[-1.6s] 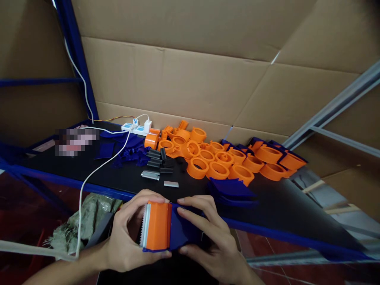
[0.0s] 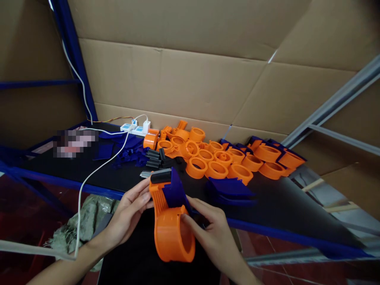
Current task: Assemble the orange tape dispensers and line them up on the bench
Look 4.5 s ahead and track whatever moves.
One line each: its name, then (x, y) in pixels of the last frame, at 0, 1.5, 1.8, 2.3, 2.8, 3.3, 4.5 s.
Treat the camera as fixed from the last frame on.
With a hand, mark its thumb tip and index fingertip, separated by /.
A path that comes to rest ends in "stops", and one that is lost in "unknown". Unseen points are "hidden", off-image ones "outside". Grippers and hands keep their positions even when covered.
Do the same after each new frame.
orange tape dispenser with blue cover: (171, 218) hidden (325, 211) (307, 192) (318, 196) stops
left hand: (148, 191)/(157, 177) (164, 206)/(167, 180) (165, 201)/(172, 188) (168, 205)/(177, 204) (169, 205)/(178, 209) (170, 207)/(177, 212) (172, 210)/(179, 216)

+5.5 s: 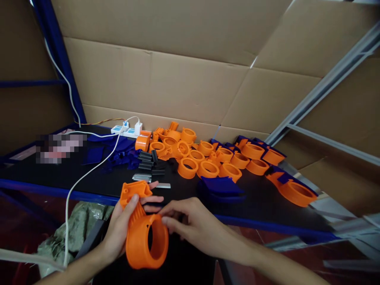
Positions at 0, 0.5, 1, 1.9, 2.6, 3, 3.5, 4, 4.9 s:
orange tape dispenser body: (144, 227) (139, 227) (151, 234) (152, 237) (141, 226) (155, 229) (149, 233) (135, 232) (135, 232)
serrated metal blade: (163, 185) (166, 179) (158, 189) (154, 192) (142, 183) (149, 185) (146, 189) (132, 184) hidden
black plastic roller: (159, 172) (159, 172) (159, 172) (159, 172) (163, 173) (152, 190) (145, 194) (137, 189) (136, 192)
left hand: (138, 191)/(146, 179) (140, 184)/(151, 187) (154, 195)/(159, 191) (157, 202)/(159, 192) (141, 186)/(151, 187) (155, 195)/(157, 189) (150, 194)/(152, 190) (133, 183)/(147, 195) (133, 185)/(142, 193)
right hand: (163, 217)/(158, 219) (173, 180)/(171, 182) (166, 187)/(164, 190) (162, 191)/(168, 194) (166, 177)/(162, 172) (160, 190)/(160, 179) (160, 199)/(153, 195) (158, 187)/(148, 182) (137, 162)/(133, 162)

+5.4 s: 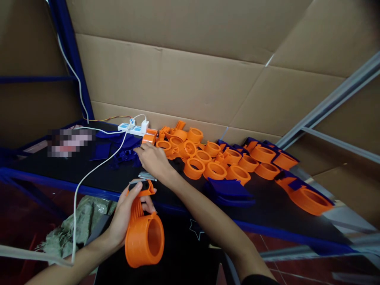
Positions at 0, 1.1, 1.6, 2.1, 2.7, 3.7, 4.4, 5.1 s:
orange tape dispenser body: (144, 226) (144, 232) (142, 240) (161, 240) (162, 233) (152, 236) (166, 221) (163, 220)
serrated metal blade: hidden (143, 183) (150, 186) (157, 189) hidden (160, 184) (153, 187) (145, 191)
black plastic roller: (142, 186) hidden (150, 192) (157, 196) (158, 193) hidden hidden hidden
small blue side cap: hidden (157, 190) (161, 196) (169, 198) (165, 196) (149, 193) (150, 196) (152, 204)
curved blue plastic cover: (229, 188) (229, 188) (229, 188) (229, 188) (229, 188) (229, 188) (208, 229) (170, 201)
left hand: (143, 183)/(151, 187) (148, 182)/(155, 188) (156, 198)/(155, 193) (154, 209)/(164, 186) (154, 205)/(156, 180) (151, 188)/(170, 195) (152, 193)/(156, 180) (156, 206)/(152, 184)
right hand: (142, 152)/(136, 151) (160, 195)/(156, 180) (161, 206)/(161, 190) (170, 205)/(172, 209) (165, 235)/(166, 232) (252, 197)/(248, 193) (222, 189)/(217, 193) (162, 214)/(156, 182)

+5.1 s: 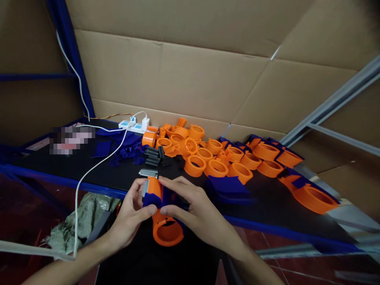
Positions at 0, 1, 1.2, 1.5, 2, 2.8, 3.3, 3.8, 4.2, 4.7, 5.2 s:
orange tape dispenser body: (163, 217) (160, 221) (163, 221) (166, 224) (169, 225) (171, 230) (167, 242) (166, 252) (170, 228) (309, 201) (291, 193)
serrated metal blade: (145, 188) (143, 214) (145, 213) (145, 212) (148, 204) (151, 211) (148, 234) (150, 243) (142, 196) hidden hidden
small blue side cap: (151, 201) (149, 237) (151, 235) (152, 234) (153, 226) (156, 232) (151, 265) (151, 276) (146, 214) hidden hidden
curved blue plastic cover: (170, 198) (177, 224) (179, 224) (180, 226) (182, 224) (185, 231) (184, 246) (183, 254) (178, 222) (318, 179) (296, 179)
left hand: (156, 203)/(152, 181) (163, 244)/(159, 196) (163, 242)/(160, 195) (165, 240)/(160, 195) (164, 232)/(157, 191) (168, 241)/(162, 196) (163, 284)/(167, 210) (161, 284)/(171, 219) (156, 219)/(154, 189) (164, 203)/(175, 203) (166, 204)/(173, 210)
right hand: (162, 210)/(156, 179) (175, 204)/(176, 204) (176, 202)/(177, 204) (178, 203)/(177, 206) (178, 202)/(177, 204) (181, 207)/(180, 210) (184, 218)/(182, 222) (184, 225)/(186, 229) (181, 248)/(180, 214) (331, 201)/(336, 187) (303, 181)/(309, 183)

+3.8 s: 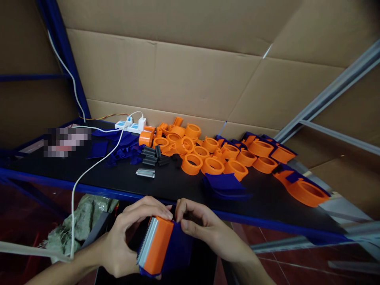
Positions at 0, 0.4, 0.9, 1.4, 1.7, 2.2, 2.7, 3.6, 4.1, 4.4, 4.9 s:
orange tape dispenser body: (160, 248) (164, 225) (299, 194) (284, 187) stops
orange tape dispenser body: (187, 145) (187, 145) (187, 145) (187, 145) (187, 145) (183, 144) (180, 144) (146, 216) (151, 239) (147, 237) (147, 236)
serrated metal blade: (147, 241) (139, 195) hidden hidden hidden hidden hidden hidden hidden hidden hidden
small blue side cap: (148, 273) (143, 213) hidden hidden hidden hidden hidden hidden hidden hidden hidden
curved blue plastic cover: (178, 249) (174, 219) (308, 173) (288, 173) stops
left hand: (159, 281)/(167, 217) (152, 217)/(151, 188) (161, 201)/(172, 201) (163, 202)/(170, 208) (164, 204)/(170, 211) (163, 203)/(170, 210) (164, 202)/(170, 209) (149, 187)/(153, 181) (159, 209)/(163, 195) (159, 207)/(163, 197) (160, 203)/(162, 195)
right hand: (180, 222)/(183, 226) (177, 245)/(176, 212) (320, 193)/(325, 180) (295, 176)/(301, 177) (242, 185)/(235, 178) (180, 158)/(171, 145) (175, 135)/(168, 135) (164, 162)/(159, 164) (151, 179)/(146, 170) (150, 176)/(149, 177) (152, 167)/(153, 168)

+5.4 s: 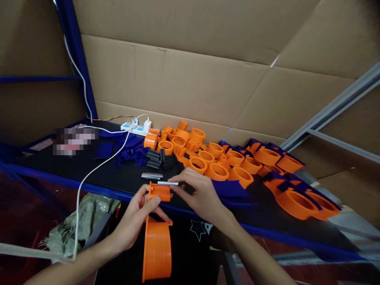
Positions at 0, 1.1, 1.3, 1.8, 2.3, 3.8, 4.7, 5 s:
orange tape dispenser body: (157, 235) (159, 225) (160, 227) (158, 229) (145, 232) (154, 233) (149, 238) (147, 241)
serrated metal blade: (168, 183) (152, 180) (153, 182) (154, 183) (142, 182) (156, 187) (152, 186) (153, 187)
black plastic roller: (169, 166) (171, 178) (160, 186) (154, 189) (144, 188) (155, 192) (155, 191) (152, 193)
left hand: (160, 194)/(161, 191) (158, 189)/(159, 183) (159, 191)/(160, 184) (155, 190)/(157, 190) (138, 184)/(155, 193) (157, 187)/(157, 187) (154, 186)/(157, 192) (158, 200)/(158, 190)
right hand: (173, 185)/(169, 183) (176, 180)/(168, 173) (169, 189)/(160, 181) (172, 195)/(161, 191) (149, 164)/(141, 161) (170, 188)/(160, 173) (168, 202)/(161, 181) (169, 207)/(161, 184)

